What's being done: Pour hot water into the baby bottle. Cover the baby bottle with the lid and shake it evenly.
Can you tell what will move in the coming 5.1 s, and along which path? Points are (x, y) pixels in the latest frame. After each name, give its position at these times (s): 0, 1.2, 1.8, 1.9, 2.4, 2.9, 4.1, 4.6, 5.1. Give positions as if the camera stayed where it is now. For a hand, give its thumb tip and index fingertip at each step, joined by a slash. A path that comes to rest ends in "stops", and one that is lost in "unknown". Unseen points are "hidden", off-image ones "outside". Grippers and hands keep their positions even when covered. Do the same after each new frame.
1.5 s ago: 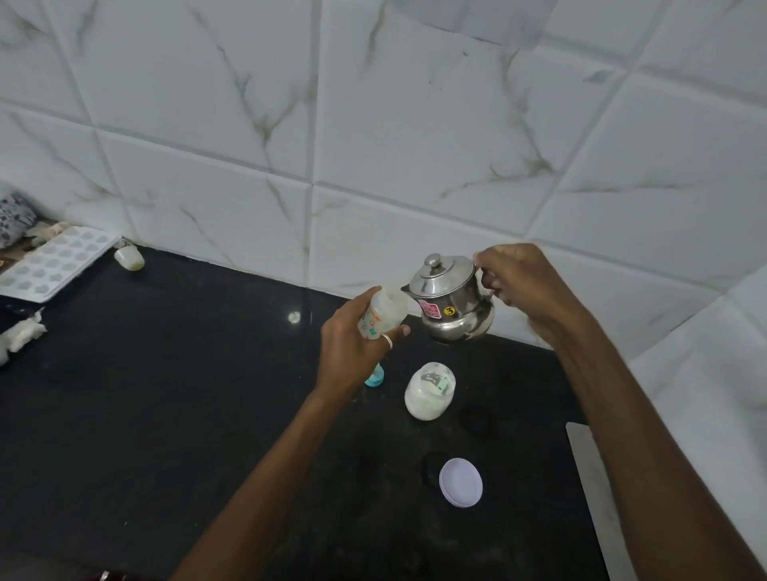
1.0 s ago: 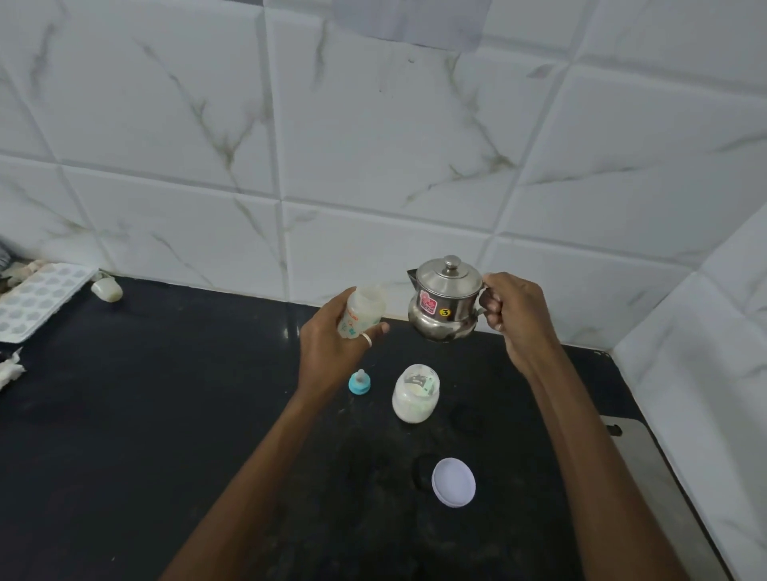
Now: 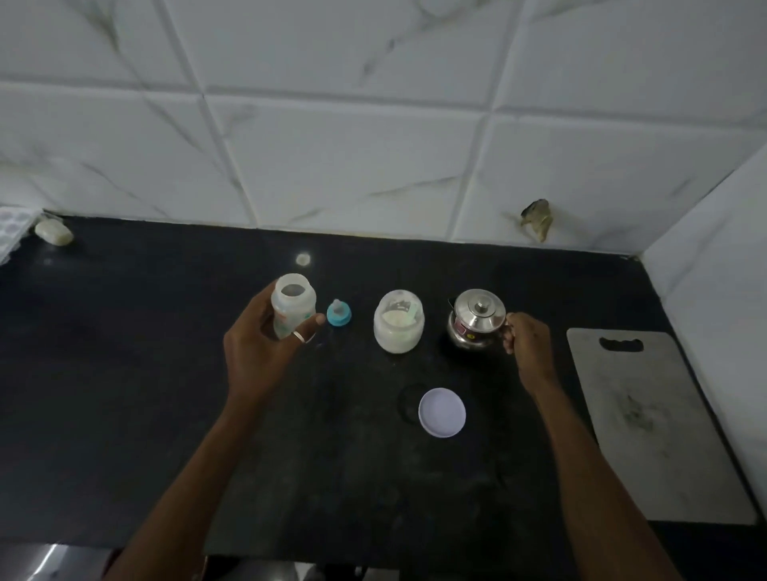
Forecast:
small steel kettle: (477, 320) (465, 332) stops
clear baby bottle: (292, 307) (288, 317) (245, 318) (243, 312) (246, 306) (260, 311) (266, 276) stops
blue bottle cap with nipple: (339, 313) (339, 313) (339, 313) (339, 313) (339, 313) (336, 312) (279, 246) stops
left hand: (321, 320)/(290, 281) (317, 336)/(288, 289) (283, 331)/(251, 291) (276, 325)/(248, 287) (270, 318)/(252, 289) (280, 324)/(263, 296) (304, 288)/(277, 242) (305, 288)/(276, 238) (302, 289)/(271, 237)
right hand: (510, 322)/(508, 334) (509, 300)/(517, 309) (337, 256)/(346, 249) (322, 252)/(336, 238) (328, 310)/(356, 283) (331, 323)/(339, 298) (280, 270)/(267, 230) (259, 266)/(278, 220) (258, 272)/(261, 219)

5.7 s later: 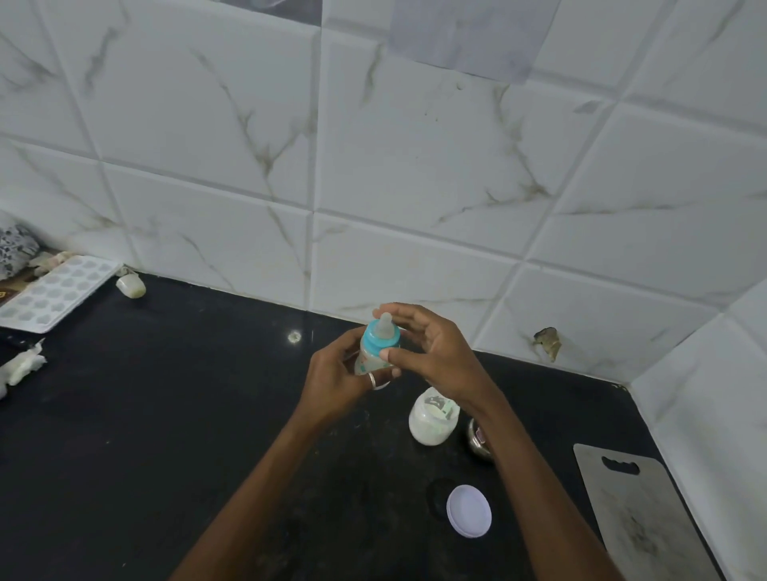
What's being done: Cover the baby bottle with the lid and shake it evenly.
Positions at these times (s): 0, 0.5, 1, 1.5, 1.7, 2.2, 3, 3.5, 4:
clear baby bottle: (375, 363) (382, 366) (383, 369) (387, 375) (384, 371) (383, 373) (389, 379) (397, 379) (478, 332)
blue bottle cap with nipple: (382, 334) (391, 335) (390, 342) (395, 340) (396, 341) (397, 346) (402, 352) (406, 352) (524, 317)
left hand: (399, 372)/(382, 327) (399, 375)/(389, 331) (392, 378)/(389, 333) (407, 381)/(400, 338) (402, 378)/(397, 332) (394, 374)/(394, 343) (400, 382)/(401, 348) (408, 384)/(399, 337) (379, 352)/(381, 336)
right hand: (383, 354)/(383, 312) (384, 357)/(390, 311) (382, 350)/(399, 322) (388, 355)/(391, 314) (383, 353)/(397, 317) (380, 350)/(406, 322) (388, 357)/(406, 335) (381, 374)/(403, 348) (486, 321)/(483, 307)

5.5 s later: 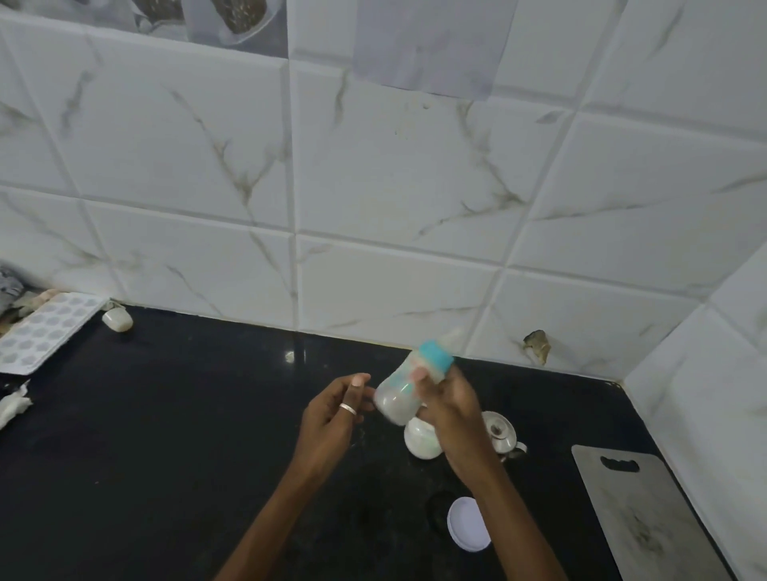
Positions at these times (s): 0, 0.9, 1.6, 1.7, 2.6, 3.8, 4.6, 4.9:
clear baby bottle: (405, 391) (411, 388) (462, 355) (433, 359) (409, 376) (475, 346) (424, 363) (423, 362)
blue bottle cap with nipple: (436, 355) (444, 353) (500, 340) (474, 336) (443, 339) (515, 329) (461, 327) (462, 327)
left hand: (356, 380)/(369, 376) (361, 377)/(373, 371) (354, 373)/(366, 368) (353, 373)/(365, 367) (356, 370)/(367, 364) (353, 369)/(366, 364) stops
right hand: (417, 366)/(420, 356) (431, 365)/(426, 359) (478, 337)/(465, 334) (457, 336)/(446, 336) (442, 341)/(430, 342) (496, 330)/(480, 322) (453, 330)/(442, 329) (451, 328)/(442, 330)

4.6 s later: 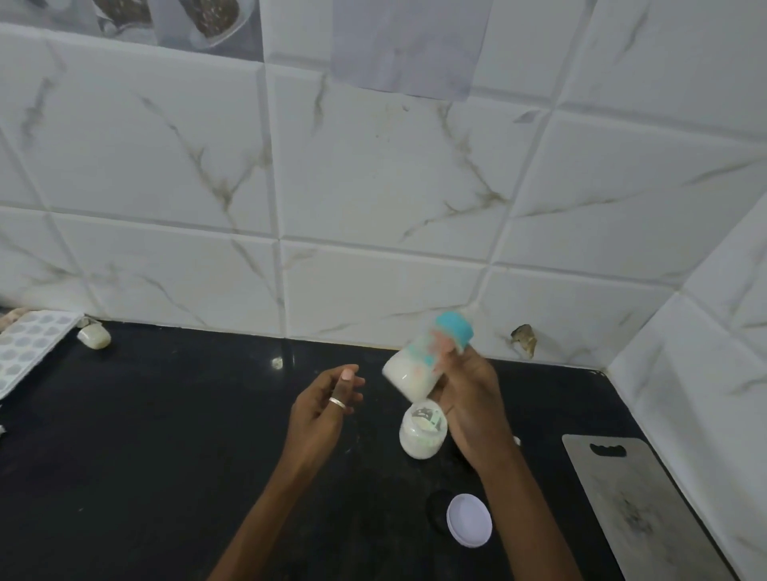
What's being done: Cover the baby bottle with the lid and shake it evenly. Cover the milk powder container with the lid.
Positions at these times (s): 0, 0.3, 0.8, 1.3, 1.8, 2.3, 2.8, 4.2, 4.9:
clear baby bottle: (418, 365) (417, 365) (405, 381) (403, 388) (388, 428) (350, 426) (340, 436) stops
blue bottle cap with nipple: (453, 328) (453, 328) (428, 339) (416, 343) (397, 391) (353, 405) (344, 418) stops
round lavender jar lid: (469, 520) (469, 520) (469, 520) (469, 520) (469, 520) (469, 520) (469, 520) (467, 517) (463, 448)
left hand: (346, 375)/(358, 367) (342, 373)/(355, 367) (367, 388)/(372, 365) (396, 400)/(390, 362) (387, 441)/(377, 399) (337, 445)/(346, 402) (330, 451)/(336, 416) (444, 522)/(436, 485) (423, 486)/(408, 452)
right hand: (445, 332)/(433, 331) (443, 329)/(433, 332) (414, 361)/(412, 344) (403, 366)/(402, 349) (395, 432)/(395, 403) (357, 435)/(353, 402) (347, 451)/(352, 418) (448, 535)/(472, 489) (446, 461)/(470, 417)

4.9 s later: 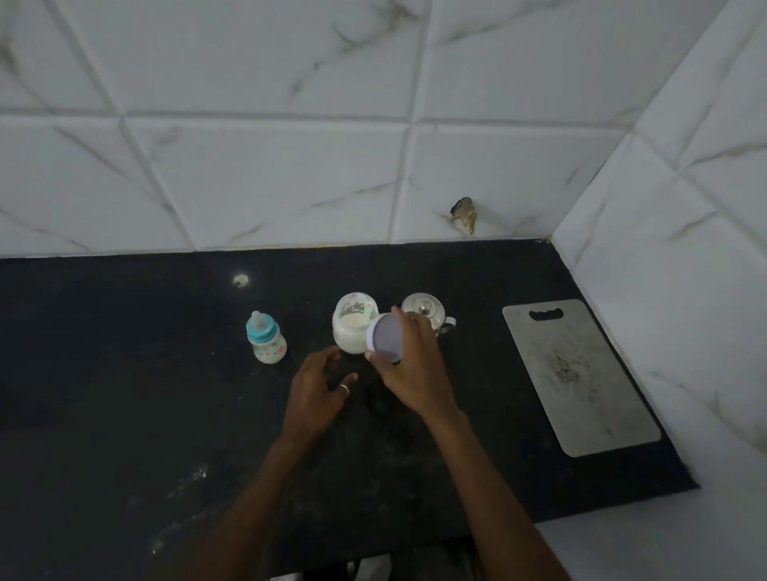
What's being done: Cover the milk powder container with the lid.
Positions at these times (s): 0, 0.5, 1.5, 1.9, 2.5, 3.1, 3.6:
round lavender jar lid: (387, 338) (352, 279) (351, 309) stops
left hand: (355, 379)/(338, 350) (364, 343)/(323, 294) (366, 348)/(345, 299) stops
right hand: (370, 353)/(395, 306) (342, 300)/(367, 272) (356, 329)/(350, 286) (342, 308)/(370, 289) (328, 307)/(367, 293) (341, 324)/(341, 288) (364, 331)/(332, 300)

